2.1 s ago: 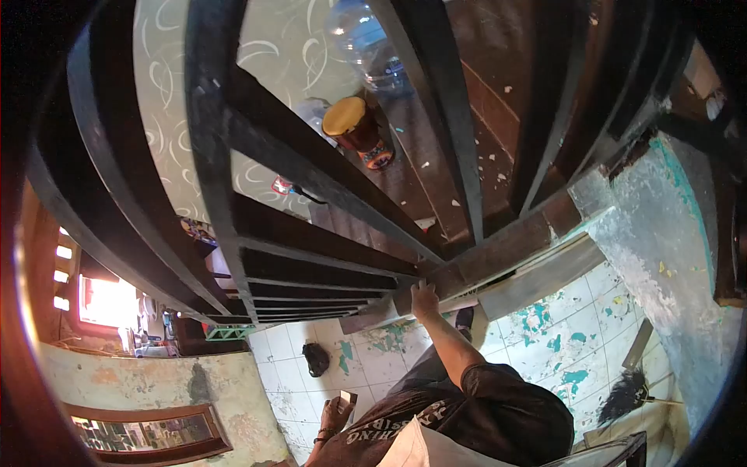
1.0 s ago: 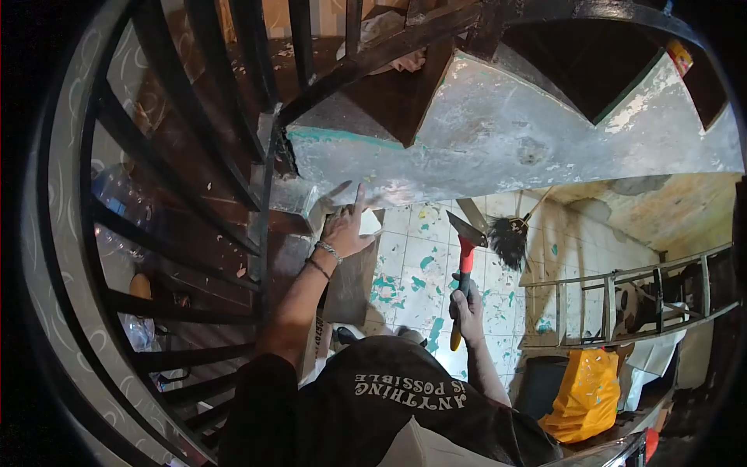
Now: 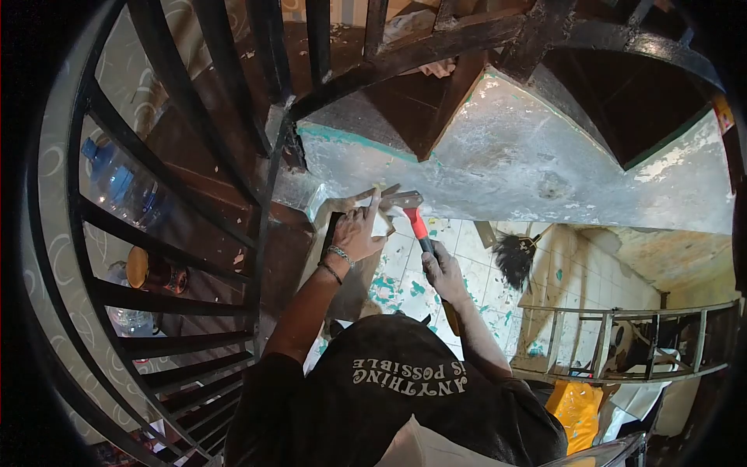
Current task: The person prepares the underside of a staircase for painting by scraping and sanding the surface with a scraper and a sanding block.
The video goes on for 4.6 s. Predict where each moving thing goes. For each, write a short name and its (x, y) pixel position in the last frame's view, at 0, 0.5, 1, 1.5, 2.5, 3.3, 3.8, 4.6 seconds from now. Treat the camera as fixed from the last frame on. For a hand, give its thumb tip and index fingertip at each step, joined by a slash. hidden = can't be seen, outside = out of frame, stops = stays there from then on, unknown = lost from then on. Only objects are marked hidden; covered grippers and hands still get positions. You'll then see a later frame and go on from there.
scraper with red neck and black-yellow handle: (426, 245) (426, 240) (424, 236) (428, 234) (422, 231) (407, 242) (407, 240) (408, 236)
sanding block: (378, 225) (378, 224) (377, 222) (379, 223) (273, 258) (268, 281) stops
left hand: (383, 239)/(374, 189) (380, 238)/(373, 187) (381, 236)/(366, 182) (383, 238)/(373, 188) (284, 274)/(253, 243) (275, 303)/(254, 261) stops
right hand: (425, 254)/(424, 244) (425, 249)/(424, 244) (423, 244)/(423, 241) (426, 241)/(425, 240) (420, 237)/(422, 235) (405, 245)/(404, 245) (407, 244)/(404, 240) (407, 240)/(405, 240)

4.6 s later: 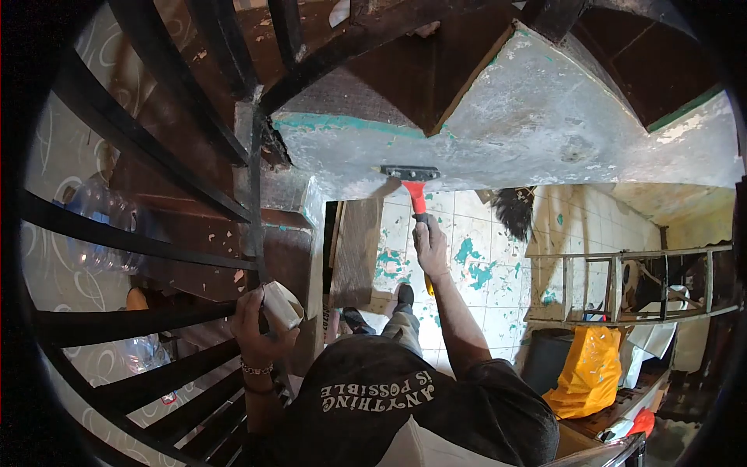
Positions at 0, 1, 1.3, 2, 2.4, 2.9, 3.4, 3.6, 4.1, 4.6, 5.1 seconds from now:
scraper with red neck and black-yellow handle: (420, 217) (421, 217) (420, 217) (392, 223) (392, 221) (395, 222) (397, 222) (398, 223) (395, 235) (403, 226) (414, 210)
right hand: (420, 222)/(417, 221) (422, 223)/(420, 223) (420, 223)/(418, 222) (392, 226)/(386, 225) (392, 225)/(385, 224) (394, 225)/(388, 224) (397, 227)/(391, 226) (399, 226)/(394, 225) (389, 239)/(391, 231) (405, 233)/(404, 225) (412, 214)/(417, 203)

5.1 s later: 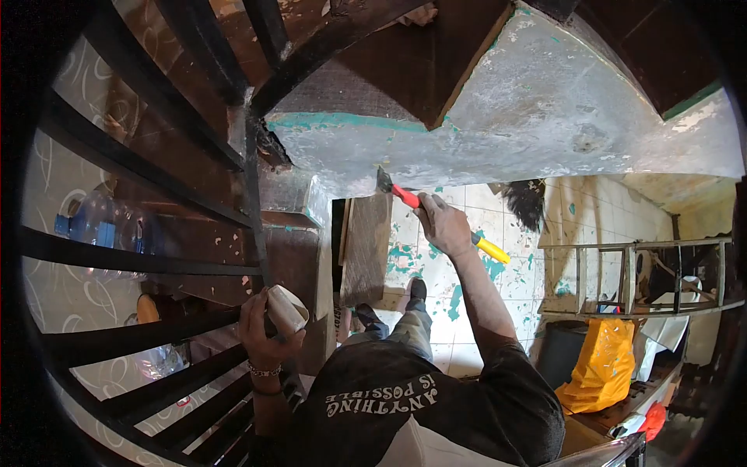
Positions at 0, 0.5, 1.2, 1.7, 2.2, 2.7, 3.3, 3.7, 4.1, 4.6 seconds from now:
scraper with red neck and black-yellow handle: (420, 207) (431, 207) (429, 205) (438, 193) (460, 177) (450, 176) (433, 204) (412, 213) (358, 204) (361, 193)
right hand: (418, 211)/(423, 199) (426, 213)/(435, 203) (429, 211)/(438, 202) (434, 201)/(447, 195) (421, 185)/(427, 185) (416, 186)/(422, 187) (428, 206)/(438, 201) (404, 211)/(409, 209) (359, 203)/(351, 201) (360, 191)/(357, 188)

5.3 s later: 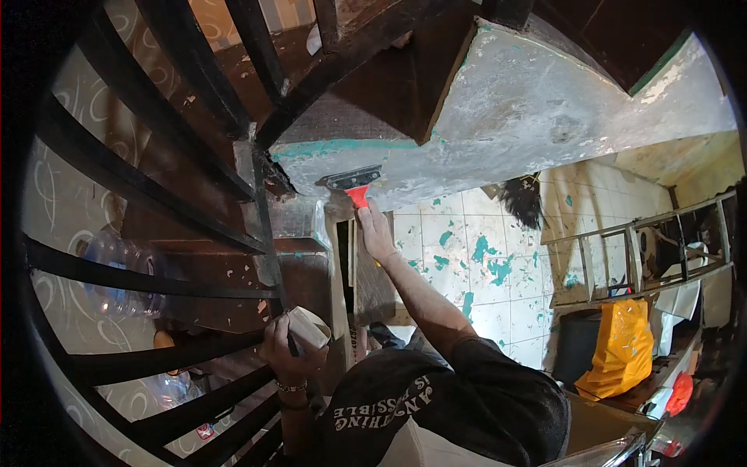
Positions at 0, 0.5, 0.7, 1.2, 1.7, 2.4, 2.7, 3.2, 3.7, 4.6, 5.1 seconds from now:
scraper with red neck and black-yellow handle: (363, 210) (365, 206) (363, 208) (360, 234) (356, 234) (350, 222) (345, 220) (374, 227) (353, 225) (348, 222) (339, 218)
sanding block: (309, 328) (310, 328) (309, 328) (309, 328) (299, 338) (305, 334) (305, 334) (306, 335) (320, 322) (320, 295) (312, 277)
left hand: (324, 342)/(285, 318) (324, 342)/(285, 316) (324, 342)/(285, 316) (324, 341)/(285, 317) (315, 349)/(282, 321) (318, 349)/(287, 320) (322, 353)/(286, 320) (321, 351)/(286, 319) (327, 336)/(296, 301) (324, 302)/(295, 281) (323, 277)/(302, 267)
right hand: (363, 207)/(360, 203) (363, 201)/(360, 195) (364, 204)/(360, 200) (359, 232)/(355, 233) (354, 226)/(354, 221) (352, 213)/(352, 206) (347, 211)/(346, 205) (373, 219)/(373, 212) (353, 214)/(354, 208) (348, 212)/(350, 207) (341, 207)/(341, 202)

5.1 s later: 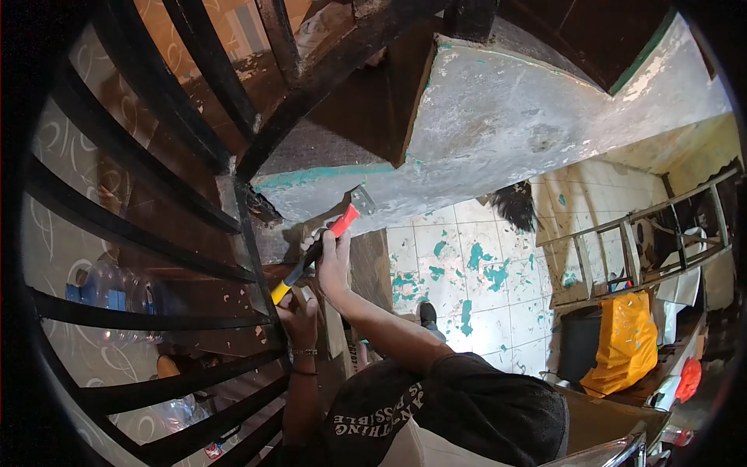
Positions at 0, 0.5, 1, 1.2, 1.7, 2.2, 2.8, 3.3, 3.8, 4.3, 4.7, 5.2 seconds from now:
scraper with red neck and black-yellow handle: (324, 243) (340, 235) (470, 273) (478, 282) (513, 272) (516, 264) (497, 275) (481, 284) (489, 284) (490, 267) (493, 265) (466, 247)
sanding block: (303, 300) (313, 301) (341, 260) (339, 202) (390, 194) (413, 184) (325, 193) (346, 199) (375, 225) (400, 244) (390, 243) (391, 243)
left hand: (314, 300)/(293, 291) (318, 296)/(276, 283) (358, 269)/(328, 247) (362, 207)/(318, 197) (406, 191)/(368, 194) (420, 191)/(383, 190) (351, 180)/(305, 193) (366, 191)/(321, 195) (394, 226)/(357, 217) (410, 254)/(358, 216) (400, 251)/(344, 213) (403, 252)/(348, 214)
right hand: (325, 232)/(326, 227) (348, 223)/(349, 213) (466, 269)/(463, 264) (474, 281)/(472, 280) (509, 271)/(507, 271) (511, 266)/(509, 260) (491, 279)/(489, 272) (474, 285)/(474, 282) (483, 286)/(483, 282) (486, 270)/(481, 261) (488, 266)/(485, 261) (463, 251)/(458, 228)

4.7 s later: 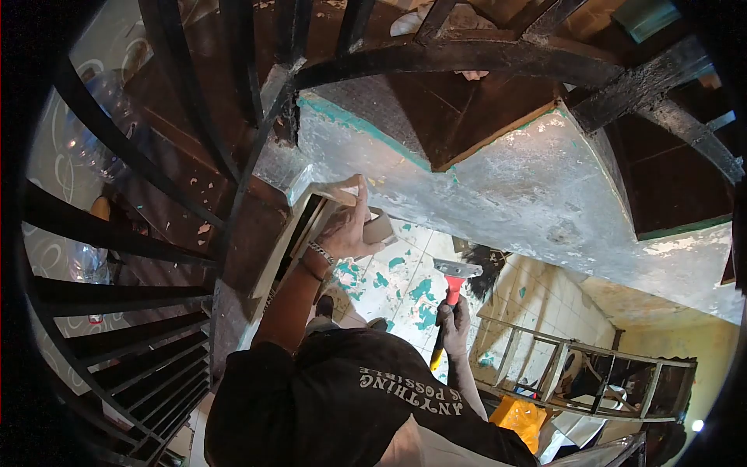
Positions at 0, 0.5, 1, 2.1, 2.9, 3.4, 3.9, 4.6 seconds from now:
scraper with red neck and black-yellow handle: (449, 307) (440, 277) (410, 247) (400, 241) stops
left hand: (380, 243)/(356, 177) (382, 246)/(359, 181) (372, 247)/(368, 184) (382, 247)/(367, 185) (387, 248)/(372, 188) (391, 248)/(372, 186) (392, 247)/(374, 187) (386, 252)/(372, 192)
right hand: (446, 305)/(445, 300) (436, 278)/(443, 257) (406, 250)/(416, 217) (397, 238)/(410, 209) stops

